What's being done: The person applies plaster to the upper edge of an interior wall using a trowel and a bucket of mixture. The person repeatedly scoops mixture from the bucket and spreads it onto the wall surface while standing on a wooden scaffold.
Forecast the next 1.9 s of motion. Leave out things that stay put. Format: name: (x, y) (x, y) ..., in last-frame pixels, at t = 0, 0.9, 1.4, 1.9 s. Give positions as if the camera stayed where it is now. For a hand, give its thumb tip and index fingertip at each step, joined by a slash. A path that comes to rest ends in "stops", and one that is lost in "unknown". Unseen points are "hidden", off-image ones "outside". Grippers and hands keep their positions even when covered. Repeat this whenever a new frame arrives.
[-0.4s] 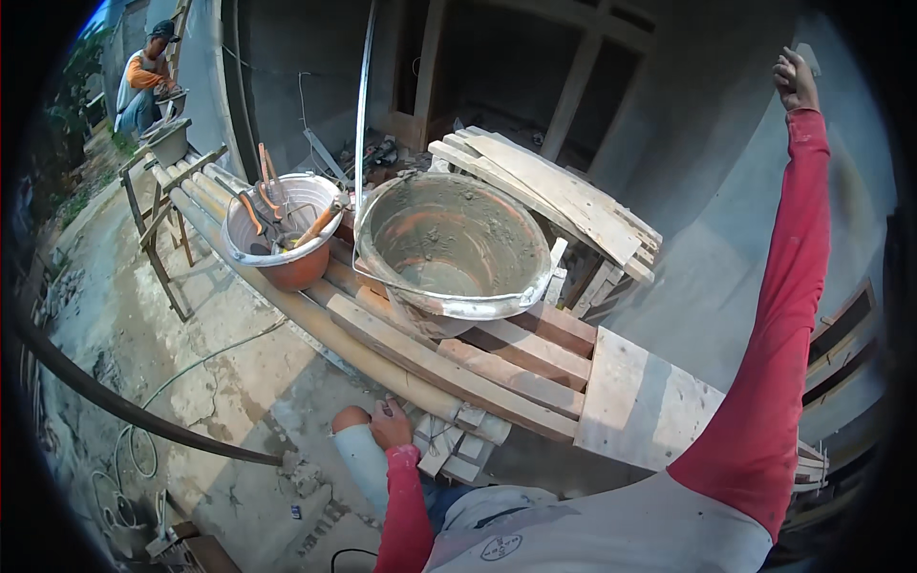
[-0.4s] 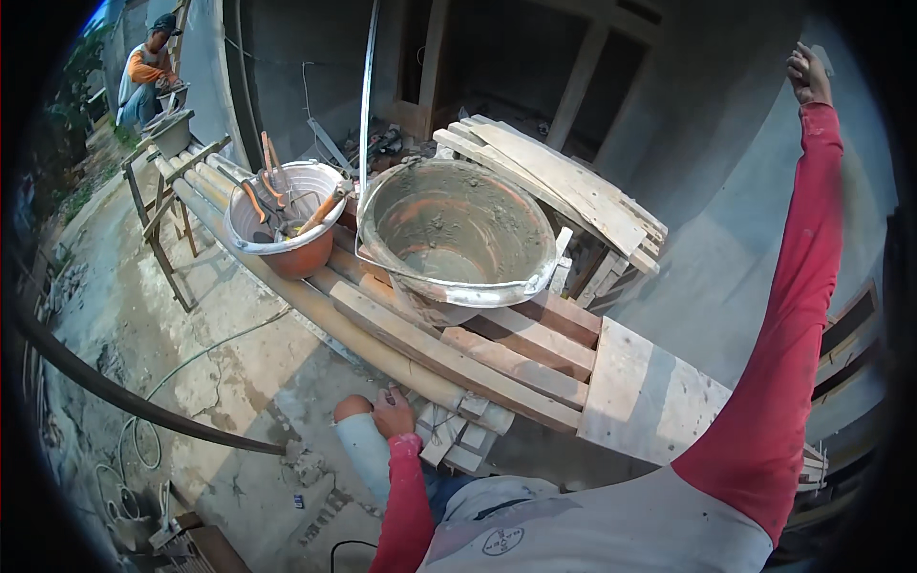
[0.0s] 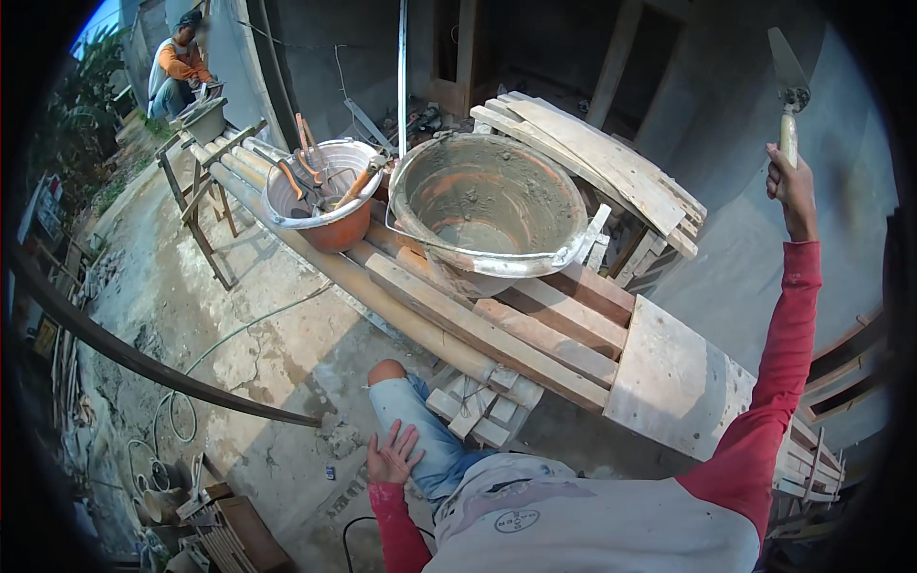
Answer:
metal trowel with wooden handle: (791, 96) (647, 256) (648, 236) hidden
left hand: (375, 431)/(400, 427) (364, 356)/(377, 354) (389, 199)/(384, 218) (440, 259)/(437, 256)
right hand: (773, 146)/(770, 149) (642, 292)/(643, 284) (642, 282)/(642, 275) (656, 267)/(663, 253)

